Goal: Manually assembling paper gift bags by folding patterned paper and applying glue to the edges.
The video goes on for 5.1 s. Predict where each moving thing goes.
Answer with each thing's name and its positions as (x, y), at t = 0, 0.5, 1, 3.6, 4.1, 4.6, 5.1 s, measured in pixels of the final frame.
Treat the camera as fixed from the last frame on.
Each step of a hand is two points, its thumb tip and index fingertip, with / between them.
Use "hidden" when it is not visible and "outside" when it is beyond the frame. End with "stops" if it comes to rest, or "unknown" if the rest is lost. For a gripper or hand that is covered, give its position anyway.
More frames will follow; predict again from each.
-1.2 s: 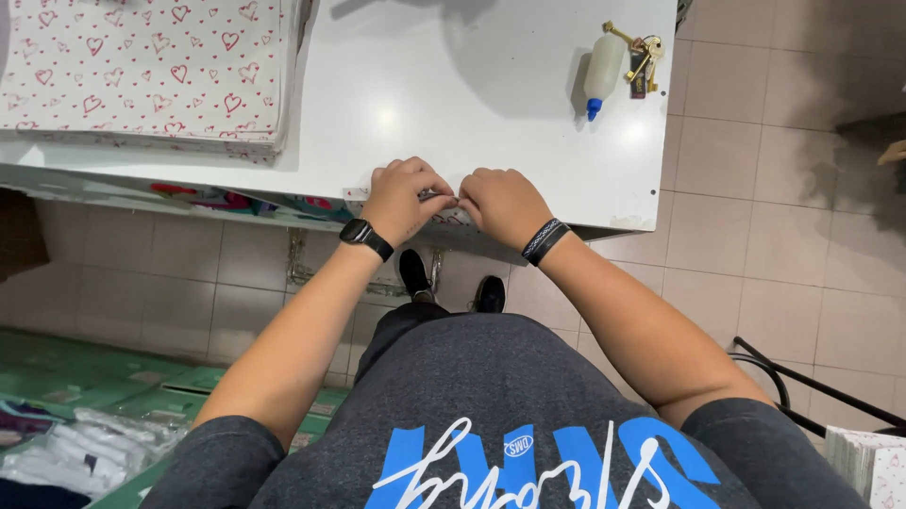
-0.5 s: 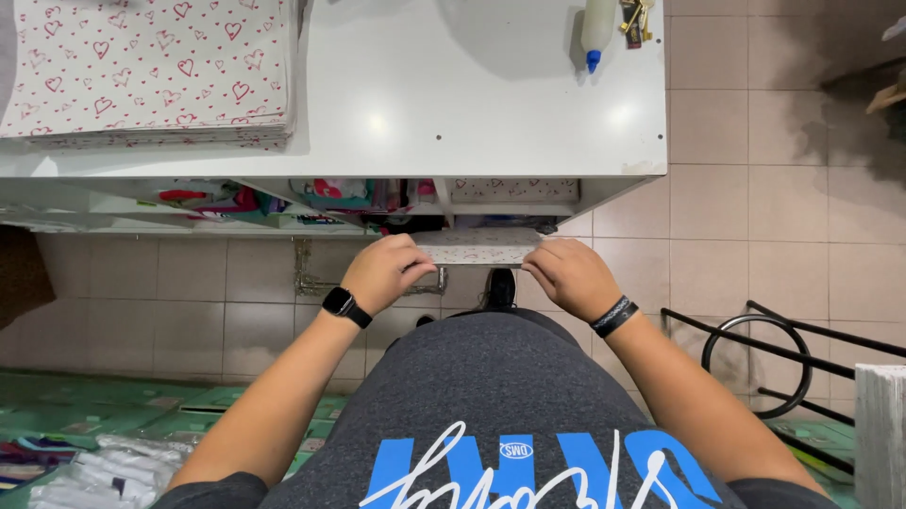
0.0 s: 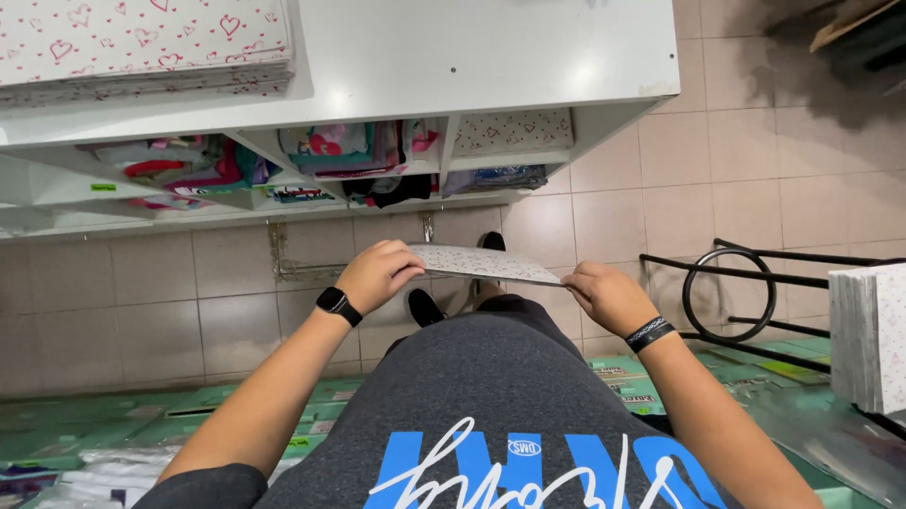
white paper gift bag with red hearts: (484, 264) (530, 234) (575, 163) (551, 184) (634, 218) (675, 287) (727, 306)
left hand: (419, 270)/(422, 269) (442, 194)/(451, 188) (454, 209)/(466, 211) (291, 128)/(327, 222) (582, 243)/(591, 238) (685, 271)/(672, 272) (750, 264)/(743, 262)
right hand: (572, 289)/(569, 284) (631, 202)/(628, 195) (677, 174)/(709, 156) (587, 212)/(565, 230) (636, 238)/(605, 252) (695, 291)/(690, 289) (769, 357)/(756, 354)

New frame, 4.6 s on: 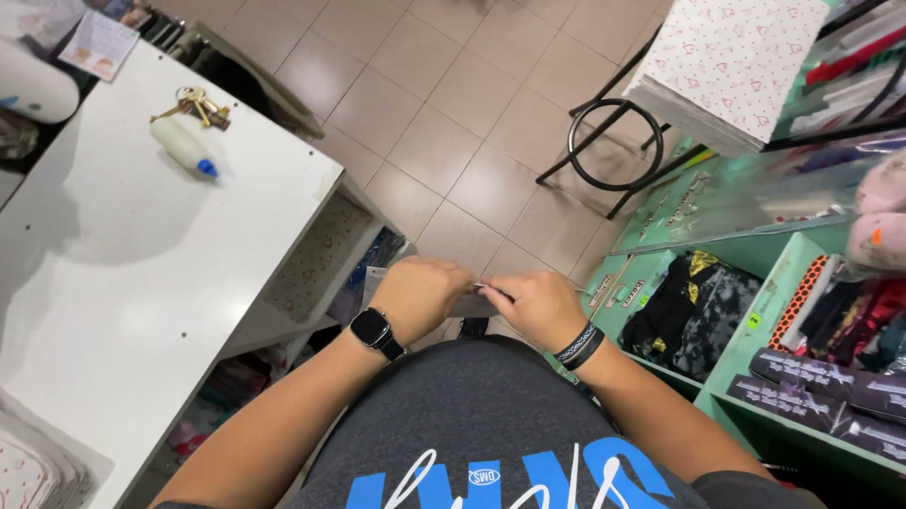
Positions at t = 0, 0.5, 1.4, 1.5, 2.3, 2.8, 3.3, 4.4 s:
white paper gift bag with red hearts: (473, 301) (538, 251) (642, 4) outside outside outside (746, 34) (743, 38)
left hand: (463, 287)/(461, 292) (513, 213)/(511, 213) outside outside outside outside (644, 74)/(647, 69) (633, 89)/(633, 83)
right hand: (487, 290)/(487, 286) (609, 247)/(602, 250) (727, 48)/(735, 31) (738, 26)/(743, 15) outside (904, 32)/(903, 25) (764, 127)/(778, 135) (766, 127)/(770, 141)

